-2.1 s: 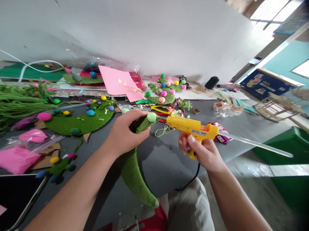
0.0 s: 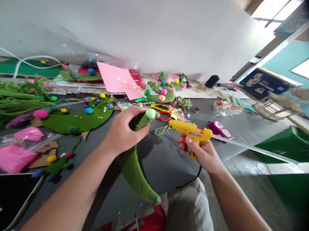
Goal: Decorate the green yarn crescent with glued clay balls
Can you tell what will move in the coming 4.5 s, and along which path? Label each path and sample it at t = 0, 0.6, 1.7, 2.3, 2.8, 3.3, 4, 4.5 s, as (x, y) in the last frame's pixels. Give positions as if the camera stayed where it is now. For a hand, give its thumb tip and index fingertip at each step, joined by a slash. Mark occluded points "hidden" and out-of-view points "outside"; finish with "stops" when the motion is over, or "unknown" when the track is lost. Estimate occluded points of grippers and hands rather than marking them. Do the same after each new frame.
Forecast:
green yarn-wrapped crescent: (131, 166) (124, 174) (127, 167) stops
yellow hot glue gun: (193, 133) (206, 137) (193, 134) (205, 123) (202, 123) (198, 122) stops
loose green yarn strand: (162, 130) (162, 130) (162, 130) (162, 130) (162, 130) (169, 130) (169, 128) (182, 120)
left hand: (148, 125)/(148, 114) (151, 135)/(152, 125) (150, 132)/(149, 124) stops
right hand: (184, 136)/(180, 141) (201, 141)/(202, 139) (206, 138)/(214, 156) (206, 132)/(211, 134) (205, 132)/(206, 128) (185, 124)/(181, 123) (182, 127)/(181, 127) (191, 114)/(187, 106)

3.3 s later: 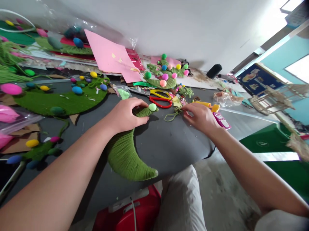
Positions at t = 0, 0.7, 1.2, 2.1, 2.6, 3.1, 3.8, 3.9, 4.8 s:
loose green yarn strand: (172, 116) (172, 113) (186, 105) (176, 109) (171, 111) (172, 109) (172, 108) (172, 109) (177, 116)
small red paper scrap: hidden hidden hidden hidden (162, 105) (162, 108) (168, 94) (168, 97) (160, 98)
left hand: (150, 118)/(148, 110) (149, 119)/(148, 110) (150, 119)/(148, 109) (149, 118)/(148, 108) (148, 117)/(148, 109) (149, 117)/(148, 109) (150, 117)/(148, 110) (150, 117)/(148, 109) (148, 110)/(146, 102)
right hand: (186, 113)/(181, 111) (182, 116)/(181, 115) (193, 102)/(189, 94) (172, 93)/(169, 90) (164, 99)/(164, 102) (167, 95)/(168, 97) (168, 91)/(169, 89) (168, 96)/(168, 93) (161, 97)/(160, 99)

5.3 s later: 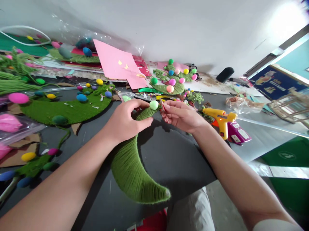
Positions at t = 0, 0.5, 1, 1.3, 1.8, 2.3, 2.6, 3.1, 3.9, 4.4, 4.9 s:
green yarn-wrapped crescent: (127, 167) (128, 167) (128, 166) (128, 167) (128, 166) (132, 161) (133, 154) (130, 162) (132, 160) stops
small red paper scrap: (163, 108) (163, 108) (163, 109) (163, 109) (163, 109) (168, 105) (164, 106) (162, 107) (155, 113) hidden hidden
left hand: (153, 119)/(151, 109) (153, 119)/(151, 109) (153, 119)/(151, 108) (153, 119)/(151, 109) (153, 119)/(152, 109) (151, 117)/(149, 107) (148, 113)/(142, 106) (138, 106)/(138, 117) (144, 123)/(142, 110) (145, 120)/(143, 109) (146, 121)/(143, 109)
right hand: (164, 106)/(165, 110) (161, 106)/(163, 108) (162, 107)/(162, 108) (161, 107)/(161, 109) (162, 104)/(162, 109) (173, 101)/(171, 97) (167, 107)/(164, 103) (165, 108)/(163, 106) (156, 117)/(153, 111) (155, 115)/(154, 117) (154, 117)/(154, 116)

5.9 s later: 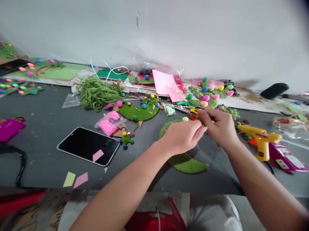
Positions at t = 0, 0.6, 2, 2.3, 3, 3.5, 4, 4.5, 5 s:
larger bag of pink clay: (108, 126) (108, 126) (97, 119) (181, 92) (185, 112) (184, 114) (181, 110) (182, 110) (184, 113)
left hand: (204, 128)/(195, 136) (195, 118)/(193, 125) (179, 114)/(182, 111) unknown
right hand: (199, 112)/(199, 122) (194, 94)/(193, 102) (96, 127)/(108, 121) (173, 107)/(179, 100) (186, 120)/(188, 106) (186, 117)/(185, 114) (190, 115)/(195, 104) (190, 114)/(190, 114) (191, 112)/(193, 114)

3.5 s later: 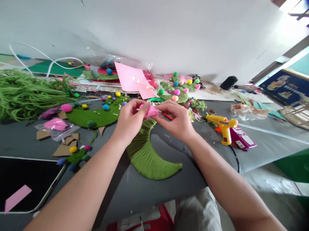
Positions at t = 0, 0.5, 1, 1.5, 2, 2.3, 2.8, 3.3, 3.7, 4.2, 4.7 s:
left hand: (154, 101)/(149, 106) (146, 96)/(144, 105) (148, 97)/(145, 106) (152, 100)/(149, 110) (149, 98)/(146, 108) (150, 99)/(146, 108) (155, 103)/(149, 111) (148, 98)/(143, 108) (151, 105)/(147, 106) (154, 105)/(147, 104) (153, 103)/(144, 102)
right hand: (153, 116)/(152, 111) (156, 113)/(161, 99) (156, 111)/(157, 112) (159, 109)/(161, 111) (158, 109)/(162, 112) (158, 109)/(160, 111) (159, 112)/(159, 115) (161, 107)/(159, 111) (157, 112)/(158, 107) (161, 109)/(159, 106) (160, 111)/(155, 112)

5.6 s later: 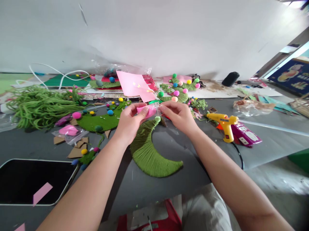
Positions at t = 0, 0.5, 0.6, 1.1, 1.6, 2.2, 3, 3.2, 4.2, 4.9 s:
larger bag of pink clay: (149, 111) (151, 112) (151, 112) (148, 106) (148, 104) (145, 109) (147, 111) (147, 111) (146, 110) (151, 114)
left hand: (152, 107)/(147, 105) (159, 114)/(155, 109) (159, 114)/(154, 110) (155, 109)/(152, 105) (156, 108)/(157, 103) (142, 102)/(147, 103) (149, 104)/(149, 108) (149, 104)/(151, 109) (146, 102)/(147, 106) (153, 117)/(155, 110)
right hand: (159, 107)/(160, 110) (156, 113)/(156, 105) (156, 113)/(157, 105) (154, 113)/(149, 107) (154, 123)/(143, 104) (156, 114)/(152, 113) (157, 117)/(155, 121) (156, 118)/(155, 123) (155, 117)/(153, 116) (159, 111)/(158, 111)

